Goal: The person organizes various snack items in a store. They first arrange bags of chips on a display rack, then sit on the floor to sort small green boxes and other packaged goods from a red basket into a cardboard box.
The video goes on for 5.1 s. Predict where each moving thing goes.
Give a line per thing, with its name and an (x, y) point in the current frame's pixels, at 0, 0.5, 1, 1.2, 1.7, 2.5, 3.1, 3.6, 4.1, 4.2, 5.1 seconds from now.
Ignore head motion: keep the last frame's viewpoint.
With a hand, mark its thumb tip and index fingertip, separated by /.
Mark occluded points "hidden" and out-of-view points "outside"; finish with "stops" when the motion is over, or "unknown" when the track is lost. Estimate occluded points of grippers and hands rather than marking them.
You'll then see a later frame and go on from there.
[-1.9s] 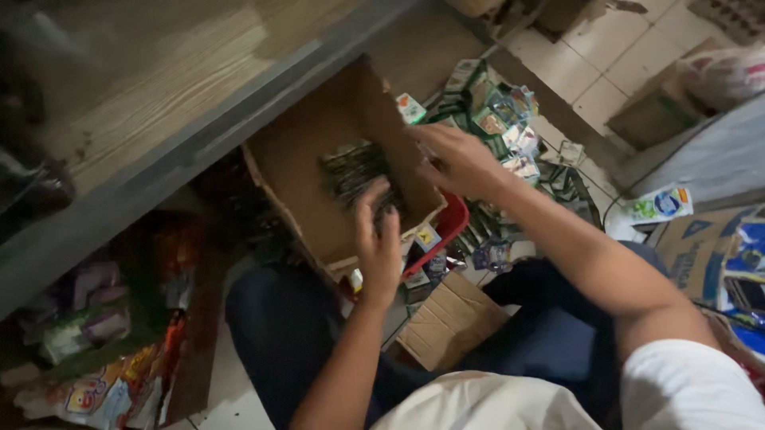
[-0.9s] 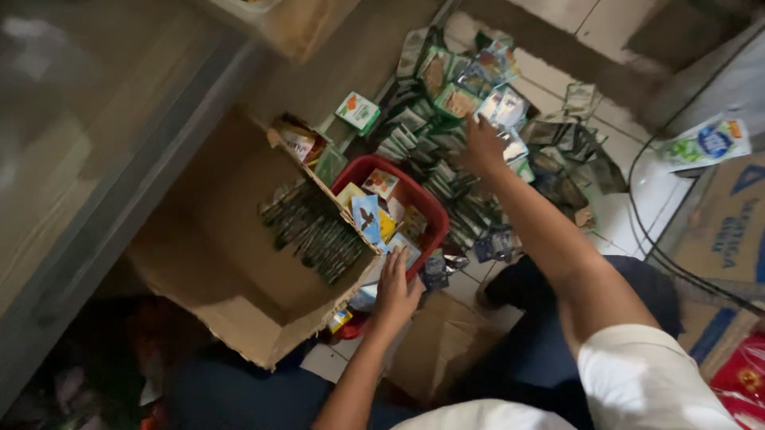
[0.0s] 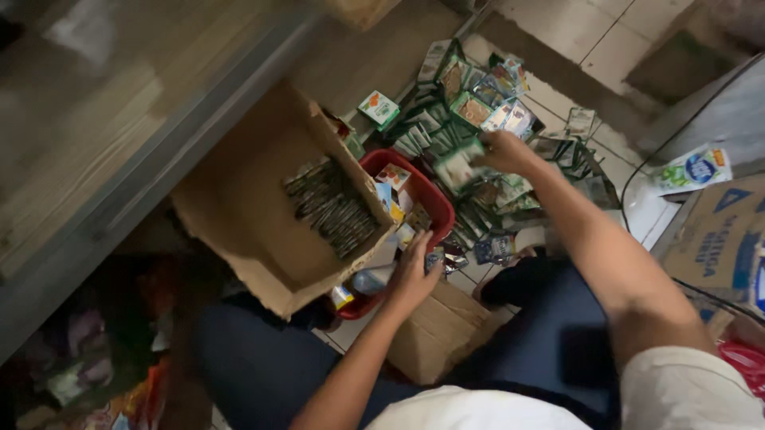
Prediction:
stack of green and white sachets: (460, 167) (449, 265) (431, 247) (436, 238) (300, 170) (294, 169) (297, 160) stops
left hand: (440, 264)/(427, 230) (444, 265)/(443, 250) (404, 254)/(397, 231) (394, 261)/(377, 224) (382, 265)/(336, 231) (389, 266)/(348, 230) (450, 292)/(439, 248) (436, 278)/(423, 241) (433, 275)/(420, 242) (433, 275)/(421, 243) (431, 284)/(418, 250)
right hand: (475, 168)/(482, 151) (448, 252)/(439, 228) (429, 267)/(423, 238) (433, 255)/(427, 228) (307, 186)/(283, 149) (302, 189)/(289, 153) (446, 279)/(441, 252) (452, 206)/(456, 186) (442, 185)/(441, 174) (440, 185)/(442, 175) (454, 193)/(461, 190)

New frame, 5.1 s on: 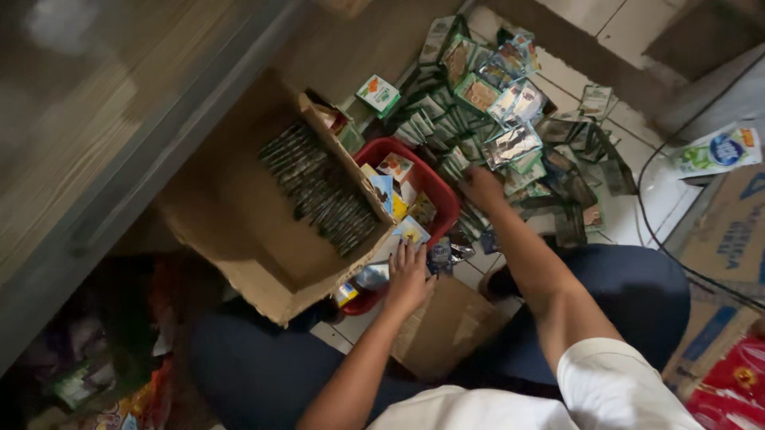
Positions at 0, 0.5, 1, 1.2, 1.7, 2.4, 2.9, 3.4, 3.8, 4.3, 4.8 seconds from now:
green sachet strip with orange picture: (458, 165) (451, 167) (461, 147) (455, 169) (454, 273) (450, 251) (436, 253) (313, 186) (265, 145) (293, 139) (271, 121)
left hand: (435, 278)/(421, 244) (432, 274)/(419, 242) (447, 269)/(434, 234) (451, 265)/(428, 221) (447, 269)/(438, 250) (420, 243)/(443, 239) (420, 268)/(414, 231) (384, 260)/(351, 230) (407, 283)/(363, 241) (411, 280)/(369, 237) (430, 284)/(401, 238)
right hand: (459, 181)/(466, 178) (455, 174)/(458, 176) (493, 139)/(494, 139) (507, 159)/(500, 157) (478, 242)/(474, 241) (451, 251)/(443, 222) (450, 249)/(444, 201) (333, 203)/(322, 154) (283, 139)/(258, 125) (301, 125)/(283, 105) (383, 139)/(357, 103)

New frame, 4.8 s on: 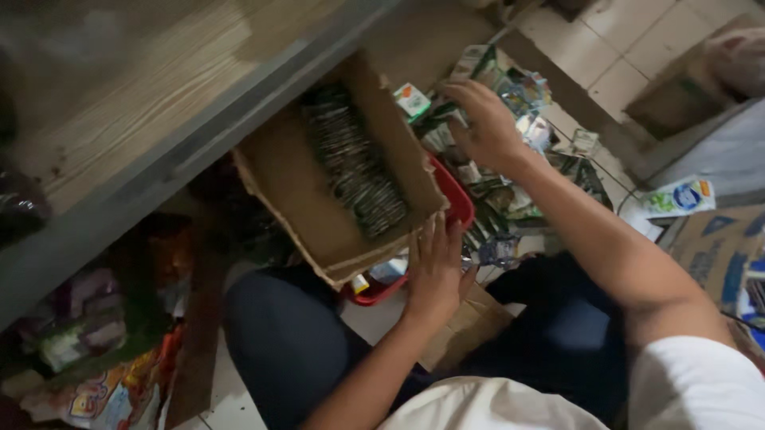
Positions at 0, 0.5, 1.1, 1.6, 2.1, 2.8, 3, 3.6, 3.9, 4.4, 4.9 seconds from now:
stack of green sachets with beige fronts: hidden hidden hidden (433, 132) (467, 130) (485, 233) (470, 235) (474, 236) (475, 243) (477, 217) (341, 212)
left hand: (475, 265)/(456, 219) (470, 276)/(461, 235) (459, 262)/(444, 225) (450, 261)/(443, 234) (473, 266)/(463, 234) (482, 244)/(479, 227) (454, 235)/(463, 218) (466, 246)/(437, 197) (485, 247)/(424, 194) (478, 257)/(419, 208) (457, 267)/(420, 218)
right hand: (455, 127)/(442, 91) (469, 226)/(466, 205) (431, 151)/(433, 121) (435, 148)/(430, 134) (487, 134)/(487, 118) (530, 240)/(526, 214) (517, 250)/(515, 212) (514, 225)/(499, 203) (495, 245)/(481, 220) (495, 211)/(477, 204) (347, 225)/(343, 172)

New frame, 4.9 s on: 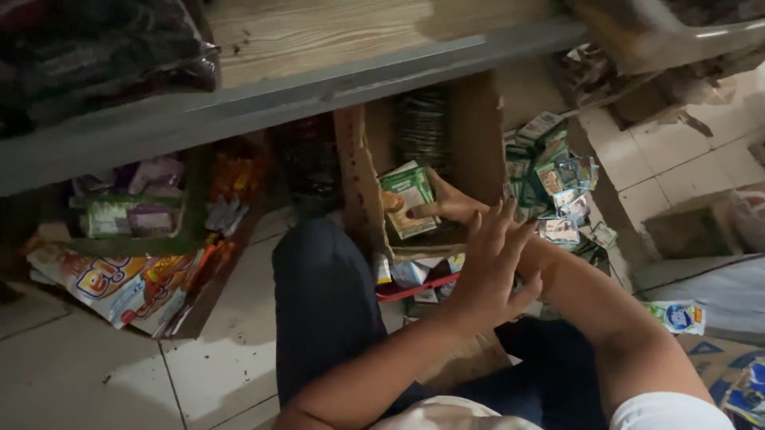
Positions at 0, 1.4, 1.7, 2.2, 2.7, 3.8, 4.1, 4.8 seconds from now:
stack of green sachets with beige fronts: (408, 199) (386, 222) stops
thick stack of green and white sachets: hidden hidden hidden hidden (501, 172) (505, 172) (529, 185) (536, 253)
left hand: (541, 275)/(534, 219) (516, 292)/(522, 251) (501, 296)/(512, 263) (479, 283)/(475, 252) (475, 278)/(477, 248) (475, 284)/(472, 257) (487, 298)/(490, 265) (510, 274)/(507, 250)
right hand: (413, 212)/(421, 166) (532, 252)/(534, 236) (516, 245)/(521, 229) (496, 200)/(526, 181) (491, 194)/(516, 182) (497, 194)/(517, 183) (529, 195)/(547, 181) (564, 285)/(582, 250)

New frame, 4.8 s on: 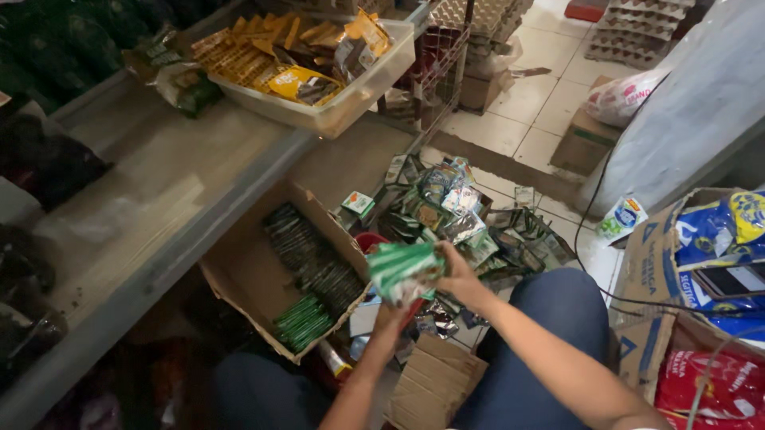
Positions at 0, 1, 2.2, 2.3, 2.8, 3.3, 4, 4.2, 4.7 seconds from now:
thick stack of green and white sachets: (405, 271) (405, 285) (411, 300) (412, 300) (404, 299) (389, 299) (390, 290) (414, 275) (425, 273)
left hand: (403, 299)/(403, 278) (400, 293)/(385, 275) (405, 295)/(369, 266) (409, 297)/(369, 266) (398, 295)/(362, 267) (378, 289)/(342, 270) (340, 279)/(327, 267) (386, 276)/(376, 258) (424, 266)/(389, 237)
right hand: (424, 283)/(425, 248) (417, 288)/(414, 249) (420, 296)/(418, 268) (422, 291)/(418, 267) (414, 299)/(412, 260) (402, 322)/(396, 273) (428, 300)/(414, 261) (423, 286)/(429, 246) (427, 286)/(439, 228)

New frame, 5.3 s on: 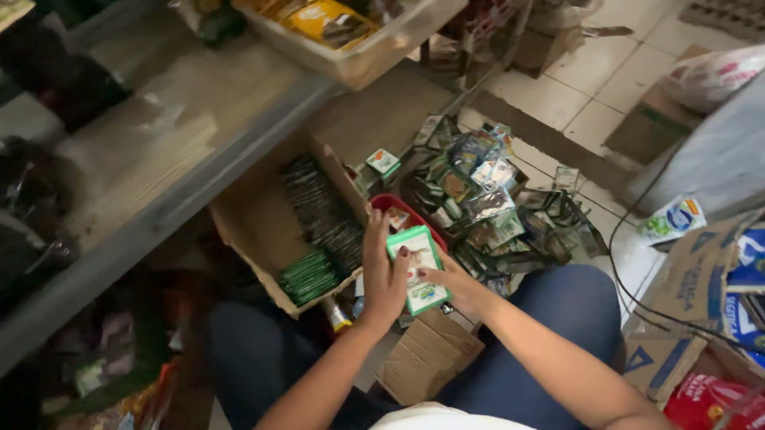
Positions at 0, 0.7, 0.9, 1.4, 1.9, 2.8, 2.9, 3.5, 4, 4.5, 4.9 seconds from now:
thick stack of green and white sachets: (417, 269) (343, 226) (284, 223) (281, 239) (298, 251) (292, 246) stops
loose bundle of green sachets: hidden hidden hidden hidden hidden hidden hidden (438, 195) (445, 197) (453, 196) (407, 220)
left hand: (404, 248)/(386, 213) (227, 228)/(214, 213) (229, 226)/(220, 212) (230, 225)/(225, 211) (240, 221)/(236, 208) (425, 286)/(420, 259) (420, 287)/(414, 260) (410, 294)/(402, 268) (421, 289)/(415, 267) (445, 283)/(435, 257) (395, 245)/(413, 233)
right hand: (425, 274)/(418, 245) (344, 237)/(344, 187) (285, 242)/(277, 190) (280, 247)/(267, 224) (297, 257)/(277, 239) (465, 236)/(463, 216) (462, 237)/(460, 216) (447, 220)/(443, 210) (452, 217)/(450, 201) (471, 203)/(474, 181) (426, 255)/(433, 233)

